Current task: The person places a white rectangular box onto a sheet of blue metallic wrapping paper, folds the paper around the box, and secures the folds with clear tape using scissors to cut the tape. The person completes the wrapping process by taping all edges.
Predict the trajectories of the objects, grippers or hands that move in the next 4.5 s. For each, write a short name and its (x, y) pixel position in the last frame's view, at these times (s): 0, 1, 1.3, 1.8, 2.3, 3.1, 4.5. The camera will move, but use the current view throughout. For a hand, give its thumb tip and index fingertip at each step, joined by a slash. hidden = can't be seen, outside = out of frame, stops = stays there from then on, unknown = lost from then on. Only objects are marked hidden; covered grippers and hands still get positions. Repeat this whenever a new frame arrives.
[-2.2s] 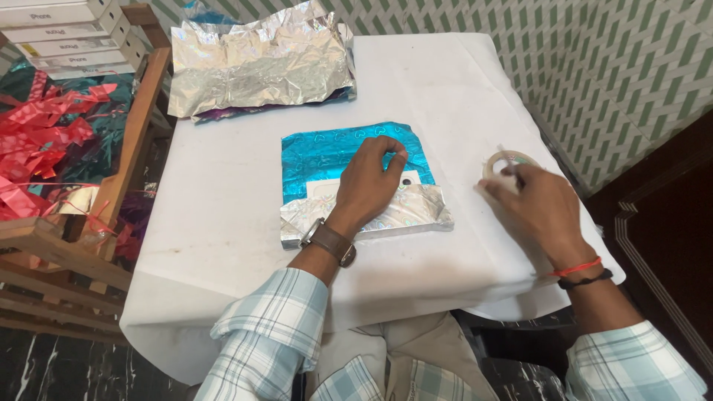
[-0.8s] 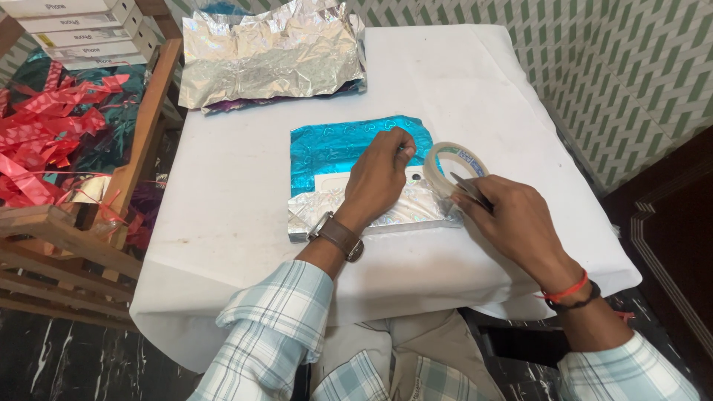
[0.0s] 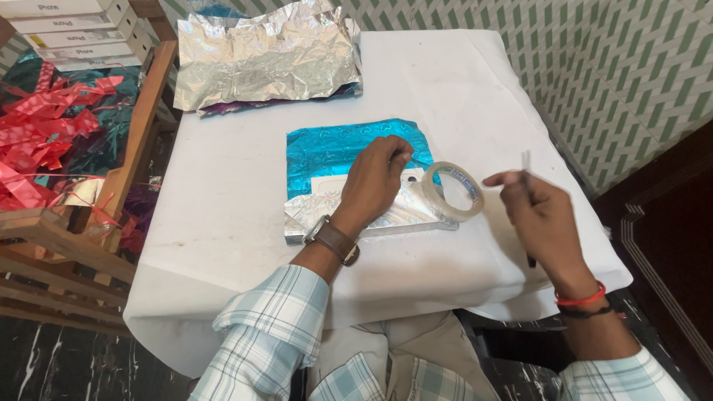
roll of clear tape: (453, 190) (453, 190) (453, 190) (453, 190) (453, 190) (453, 190) (511, 168)
black-handled scissors: (528, 206) (541, 179) (542, 177) (481, 200) (449, 204) (437, 209) (525, 175)
left hand: (407, 155)/(406, 154) (407, 154)/(404, 156) (407, 154)/(404, 155) (406, 154)/(404, 154) (405, 154)/(405, 154) (403, 150)/(400, 154) (432, 163)/(409, 169)
right hand: (506, 177)/(486, 186) (571, 176)/(535, 167) (534, 190)/(538, 156) (540, 176)/(448, 189) (491, 174)/(420, 200) (464, 186)/(414, 201) (514, 198)/(528, 167)

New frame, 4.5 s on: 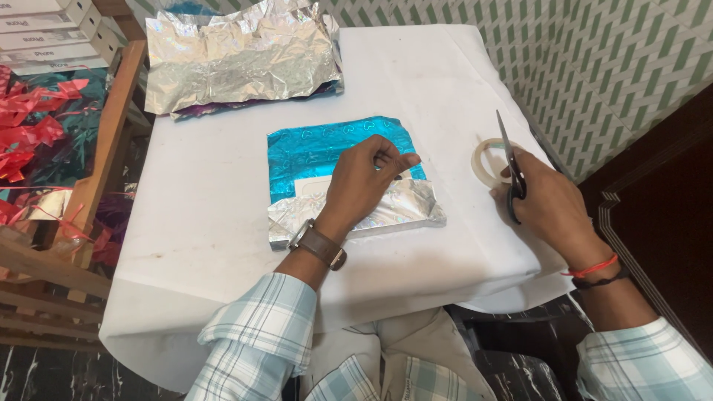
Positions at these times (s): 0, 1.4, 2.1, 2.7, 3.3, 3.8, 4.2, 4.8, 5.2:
black-handled scissors: (513, 169) (513, 190) stops
left hand: (420, 159)/(396, 166) (420, 177)/(394, 166) (386, 147)/(384, 135) (351, 131)/(361, 128) (352, 190)/(335, 173) (347, 189)/(332, 174) stops
right hand: (500, 192)/(513, 161) (435, 171)/(420, 175) (439, 162)/(430, 145) (382, 159)/(380, 145) (368, 176)/(365, 157) (363, 181)/(360, 163) (363, 185)/(358, 164) (361, 189)/(360, 163) (362, 180)/(363, 161)

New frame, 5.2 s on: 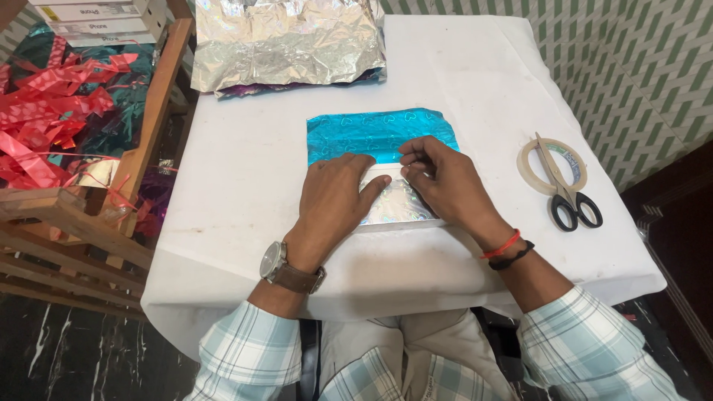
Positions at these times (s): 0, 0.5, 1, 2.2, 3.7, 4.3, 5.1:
blue and silver metallic wrapping sheet: (384, 167) (384, 167) (383, 170) (384, 170) (393, 168) (396, 196) (397, 188)
white rectangular box: (385, 170) (385, 170) (385, 170) (396, 170) (405, 183) (393, 184) hidden
left hand: (387, 179)/(374, 164) (385, 181)/(372, 165) (385, 180)/(372, 166) (387, 180)/(374, 167) (391, 193)/(380, 173) (402, 215)/(392, 206) (403, 222)/(381, 214)
right hand: (402, 173)/(404, 154) (402, 168)/(403, 154) (400, 175)/(401, 156) (402, 240)/(417, 170) (399, 114)/(410, 104) (425, 166)/(420, 160) (416, 215)/(409, 202)

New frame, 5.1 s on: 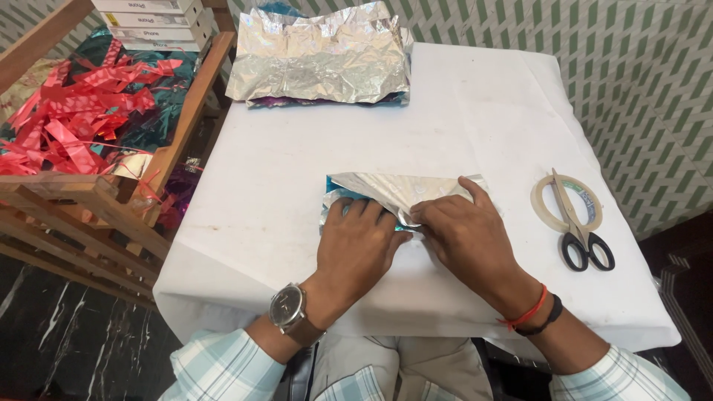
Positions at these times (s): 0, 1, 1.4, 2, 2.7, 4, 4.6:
blue and silver metallic wrapping sheet: (407, 204) (412, 165) (404, 164) (403, 169) (405, 168) (402, 165) (400, 164)
left hand: (409, 238)/(389, 228) (387, 189)/(389, 188) (337, 145)/(326, 134) (332, 150)/(346, 141) (399, 204)/(390, 165) (393, 189)/(387, 178) (393, 188)/(387, 177)
right hand: (423, 233)/(417, 219) (418, 191)/(417, 184) (419, 192)/(417, 183) (420, 196)/(416, 186) (417, 196)/(414, 183) (479, 177)/(474, 166) (419, 196)/(421, 169)

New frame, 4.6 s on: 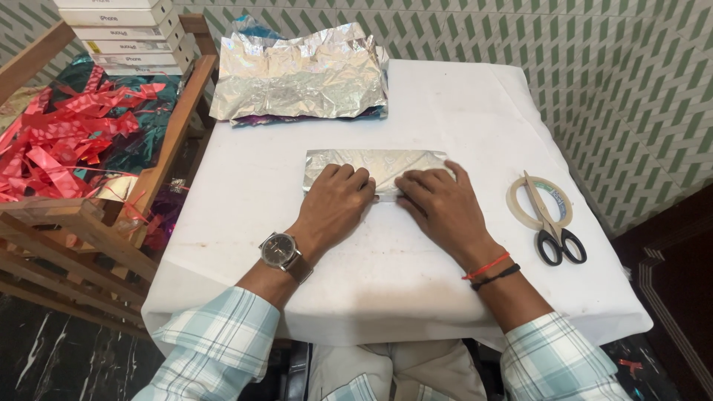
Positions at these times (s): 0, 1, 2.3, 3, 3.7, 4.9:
blue and silver metallic wrapping sheet: (379, 174) (384, 172) (394, 204) (398, 203) (385, 197) (399, 198)
left hand: (373, 197)/(367, 187) (352, 194)/(347, 192) (351, 188)/(350, 182) (352, 185)/(362, 178) (322, 173)/(329, 154) (410, 198)/(409, 169)
right hand: (398, 203)/(399, 177) (411, 194)/(408, 181) (440, 191)/(432, 182) (446, 189)/(440, 182) (437, 198)/(435, 185) (434, 199)/(430, 181)

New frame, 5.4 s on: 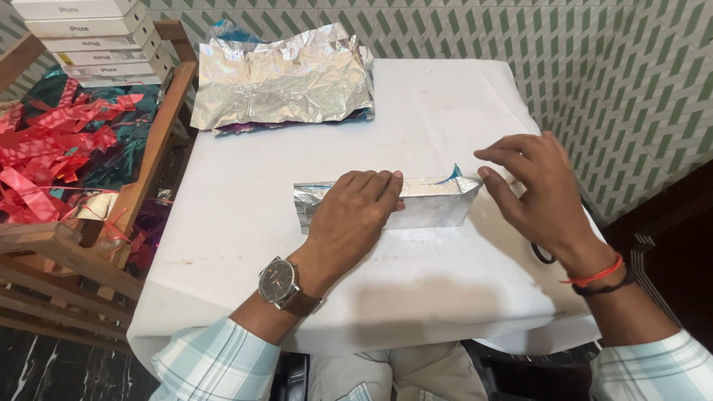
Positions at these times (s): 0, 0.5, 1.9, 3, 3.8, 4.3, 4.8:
roll of clear tape: (534, 203) (534, 203) (534, 203) (534, 203) (534, 203) (534, 203) (514, 195)
black-handled scissors: (541, 250) (541, 250) (541, 250) (541, 250) (530, 221) (541, 197) (528, 220)
blue and silver metallic wrapping sheet: (387, 203) (387, 201) (382, 205) (381, 178) (375, 178) stops
left hand: (399, 203)/(397, 176) (397, 202)/(395, 174) (397, 204)/(394, 175) (393, 175)/(390, 154) (391, 175)/(385, 154) (386, 174)/(384, 155) (385, 174)/(382, 155)
right hand: (481, 177)/(479, 159) (469, 173)/(463, 163) (442, 214)/(450, 171) (401, 176)/(400, 152) (523, 201)/(543, 185) (533, 184)/(559, 158) (500, 205)/(518, 213)

